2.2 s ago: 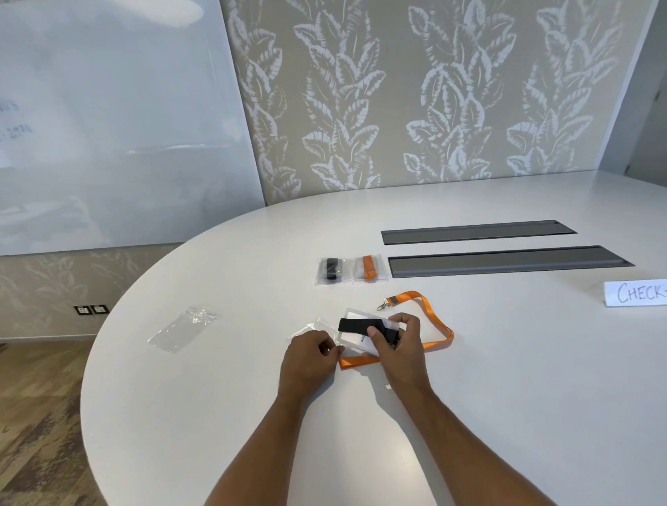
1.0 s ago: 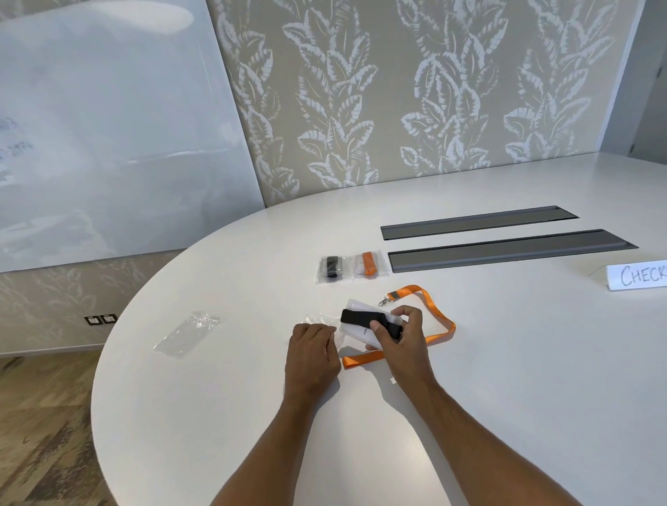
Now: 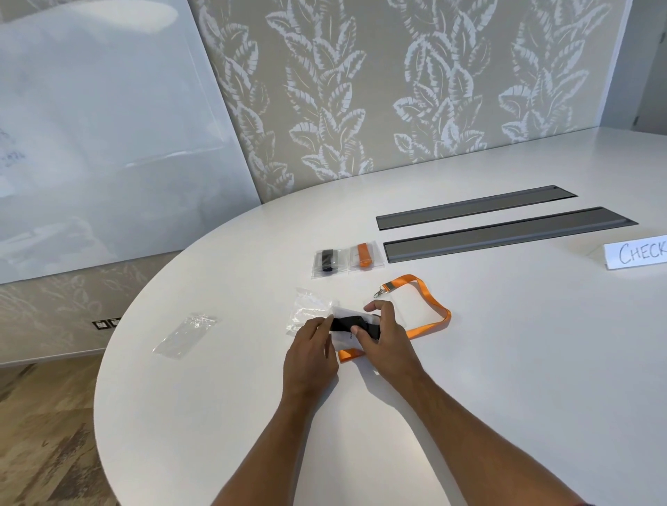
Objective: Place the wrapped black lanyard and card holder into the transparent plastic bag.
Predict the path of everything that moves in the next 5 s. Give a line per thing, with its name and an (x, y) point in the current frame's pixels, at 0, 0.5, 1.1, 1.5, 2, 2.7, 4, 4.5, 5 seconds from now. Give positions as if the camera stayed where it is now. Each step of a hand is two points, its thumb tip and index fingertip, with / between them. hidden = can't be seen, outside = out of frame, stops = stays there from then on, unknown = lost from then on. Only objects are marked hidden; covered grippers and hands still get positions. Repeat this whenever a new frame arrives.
black lanyard wrapped around card holder: (354, 328) (364, 324) (369, 314) (364, 317) (358, 318) (367, 318) (343, 322) (340, 327) (348, 340)
transparent plastic bag: (311, 313) (314, 317) (336, 307) (331, 316) (322, 324) (320, 333) (348, 385) (352, 391) (358, 386)
left hand: (325, 345)/(329, 318) (343, 350)/(350, 335) (350, 346)/(345, 321) (353, 341)/(353, 328) (350, 337)/(356, 326) (353, 331)/(354, 323) (346, 316)/(333, 298) (340, 326)/(338, 303) (348, 327)/(338, 314)
right hand: (353, 326)/(368, 306) (364, 322)/(368, 314) (375, 312)/(380, 303) (368, 316)/(375, 307) (371, 311)/(368, 303) (385, 306)/(362, 306) (361, 322)/(361, 318) (363, 325)/(360, 323) (363, 322)/(363, 328)

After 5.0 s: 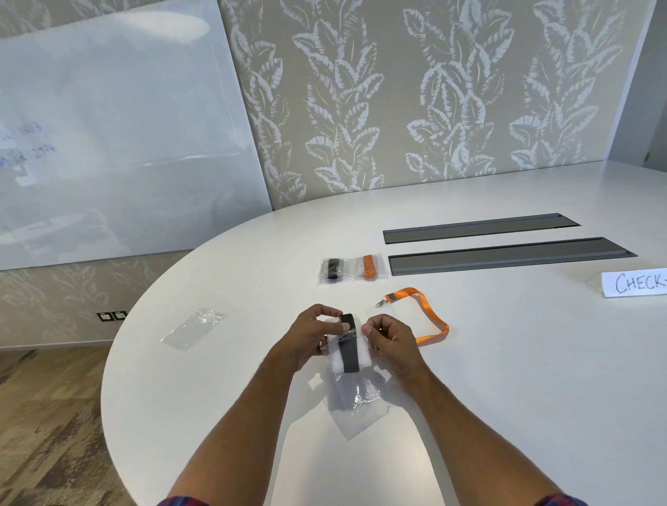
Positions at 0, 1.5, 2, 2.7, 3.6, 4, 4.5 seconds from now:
black lanyard wrapped around card holder: (348, 343) (361, 356) (376, 389) (355, 358) (363, 346) (351, 353) (351, 346)
transparent plastic bag: (354, 388) (362, 366) (374, 392) (355, 367) (364, 357) (352, 358) (351, 349)
left hand: (349, 331)/(341, 318) (353, 320)/(358, 318) (378, 329)/(373, 340) (350, 321)/(350, 325) (353, 314)/(353, 316) (349, 312)/(350, 311) (359, 311)/(355, 313)
right hand: (364, 327)/(364, 333) (367, 319)/(368, 317) (373, 323)/(371, 326) (366, 324)/(369, 325) (372, 314)/(378, 312) (364, 321)/(367, 333) (370, 322)/(369, 326)

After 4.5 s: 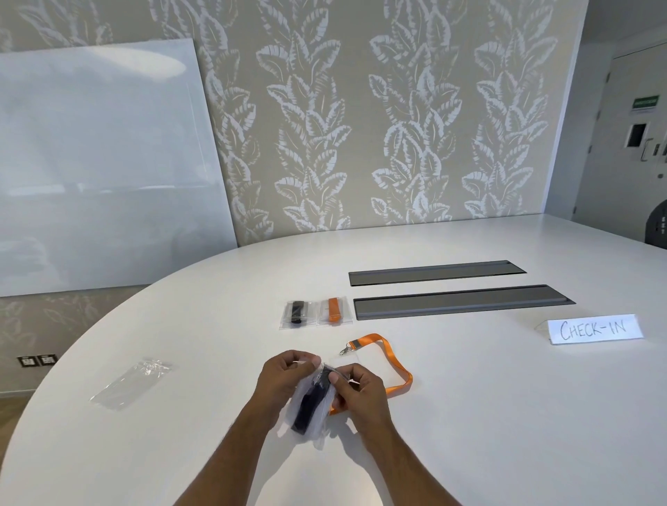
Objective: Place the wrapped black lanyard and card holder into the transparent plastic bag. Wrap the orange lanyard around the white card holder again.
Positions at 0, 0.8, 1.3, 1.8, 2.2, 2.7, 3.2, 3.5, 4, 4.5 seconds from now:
black lanyard wrapped around card holder: (312, 403) (314, 360) (304, 326) (295, 308) stops
transparent plastic bag: (312, 407) (314, 362) (303, 323) (294, 309) stops
left hand: (321, 364)/(318, 365) (295, 345)/(306, 352) (287, 343)/(292, 334) (282, 324)/(287, 316) (279, 323)/(288, 312) (279, 317)/(284, 301) (280, 330)/(285, 304) (280, 332)/(283, 298) (274, 334)/(264, 313) (243, 364)/(245, 363)
right hand: (333, 375)/(332, 379) (332, 373)/(327, 363) (313, 342)/(309, 334) (306, 323)/(303, 313) (305, 326)/(303, 310) (300, 323)/(298, 305) (296, 327)/(298, 308) (296, 323)/(301, 305) (303, 323)/(302, 317) (281, 337)/(284, 340)

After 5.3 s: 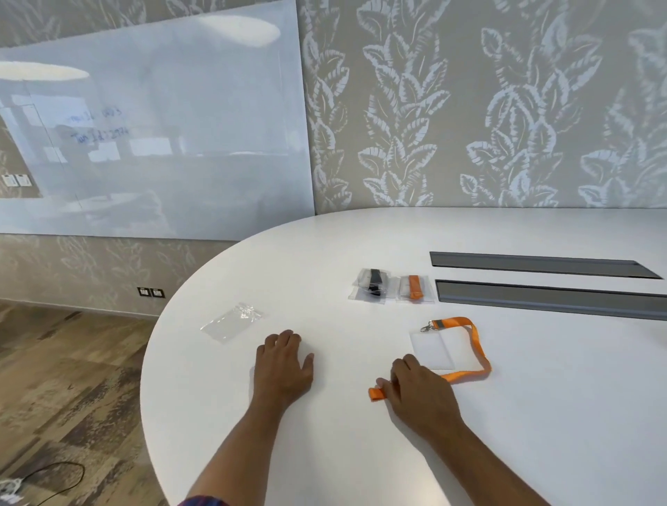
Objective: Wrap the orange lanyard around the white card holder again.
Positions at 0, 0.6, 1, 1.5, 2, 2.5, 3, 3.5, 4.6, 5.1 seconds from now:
orange lanyard with white card holder: (453, 353) (436, 357) (441, 356) (436, 365) (426, 362) (414, 364) (418, 352) (439, 338) (406, 314) (388, 304)
left hand: (308, 358)/(298, 348) (416, 380)/(415, 356) (424, 374)/(427, 350) (436, 370)/(410, 357) (432, 380)/(414, 345) (408, 354)/(406, 341) (433, 342)/(439, 333) (440, 320)/(434, 318) (395, 291)/(394, 292) (377, 285)/(375, 285)
right hand: (382, 378)/(397, 383) (397, 404)/(406, 415) (435, 394)/(433, 392) (442, 384)/(451, 364) (439, 382)/(435, 368) (445, 381)/(438, 371) (440, 382)/(443, 345) (455, 371)/(450, 362) (447, 372)/(451, 391) (415, 392)/(435, 401)

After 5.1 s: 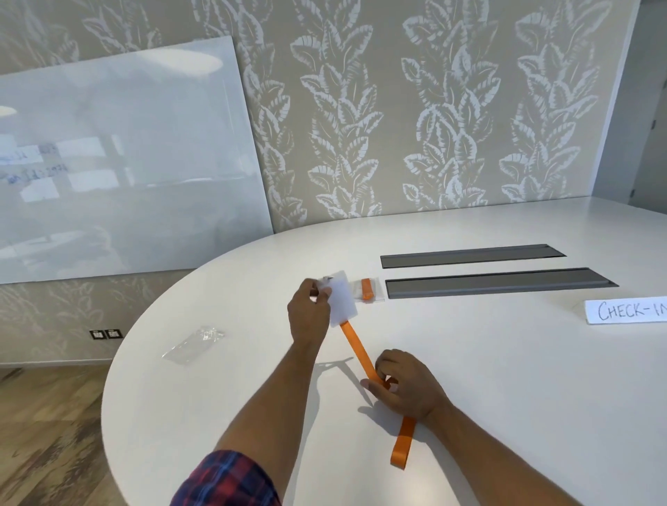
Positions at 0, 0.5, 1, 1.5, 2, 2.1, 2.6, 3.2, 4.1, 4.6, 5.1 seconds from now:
orange lanyard with white card holder: (342, 308) (298, 304) (351, 366) (352, 382) (333, 355) (338, 346) (356, 333) (383, 354) (370, 307) (363, 316) (374, 353)
left hand: (323, 289)/(322, 289) (281, 283)/(281, 286) (350, 351)/(349, 348) (359, 365)/(364, 361) (344, 336)/(353, 335) (344, 327)/(353, 325) (359, 325)/(360, 312) (385, 344)/(384, 332) (361, 300)/(352, 297) (358, 305)/(348, 296) (380, 331)/(381, 326)
right hand: (363, 378)/(383, 384) (339, 374)/(344, 389) (389, 292)/(372, 290) (413, 343)/(415, 322) (413, 339)/(411, 331) (412, 338)/(407, 336) (383, 351)/(396, 324) (376, 358)/(384, 325) (387, 343)/(383, 357) (382, 348)/(376, 359) (389, 345)/(383, 336)

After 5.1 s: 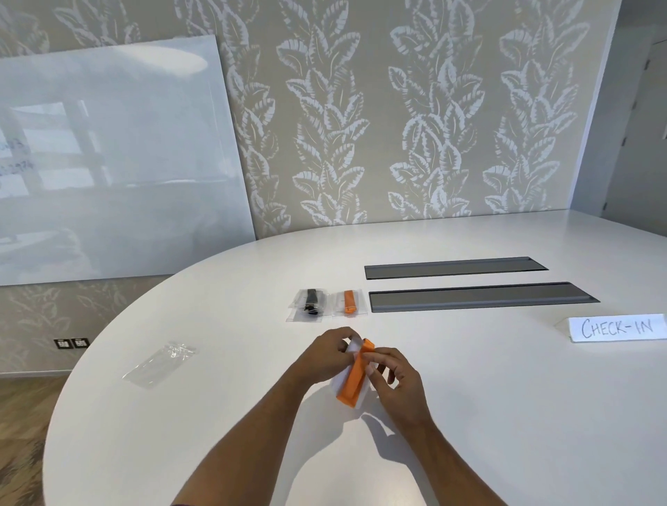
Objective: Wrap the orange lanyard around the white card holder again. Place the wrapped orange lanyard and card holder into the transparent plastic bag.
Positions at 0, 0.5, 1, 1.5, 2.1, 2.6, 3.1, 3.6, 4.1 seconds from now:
orange lanyard with white card holder: (354, 376) (355, 397) (349, 410) (335, 398) stops
transparent plastic bag: (160, 364) (160, 364) (160, 364) (160, 364) (161, 361) (182, 361) (184, 361) (192, 361) (199, 361)
left hand: (362, 351)/(363, 345) (362, 367)/(359, 364) (355, 391)/(357, 376) (256, 362)/(263, 350) (200, 376)/(186, 368) (193, 383)/(187, 383) (185, 385)/(190, 394) (193, 393)/(194, 391) (196, 386)/(196, 402)
right hand: (371, 367)/(364, 357) (369, 372)/(364, 369) (355, 375)/(348, 364) (346, 371)/(340, 361) stops

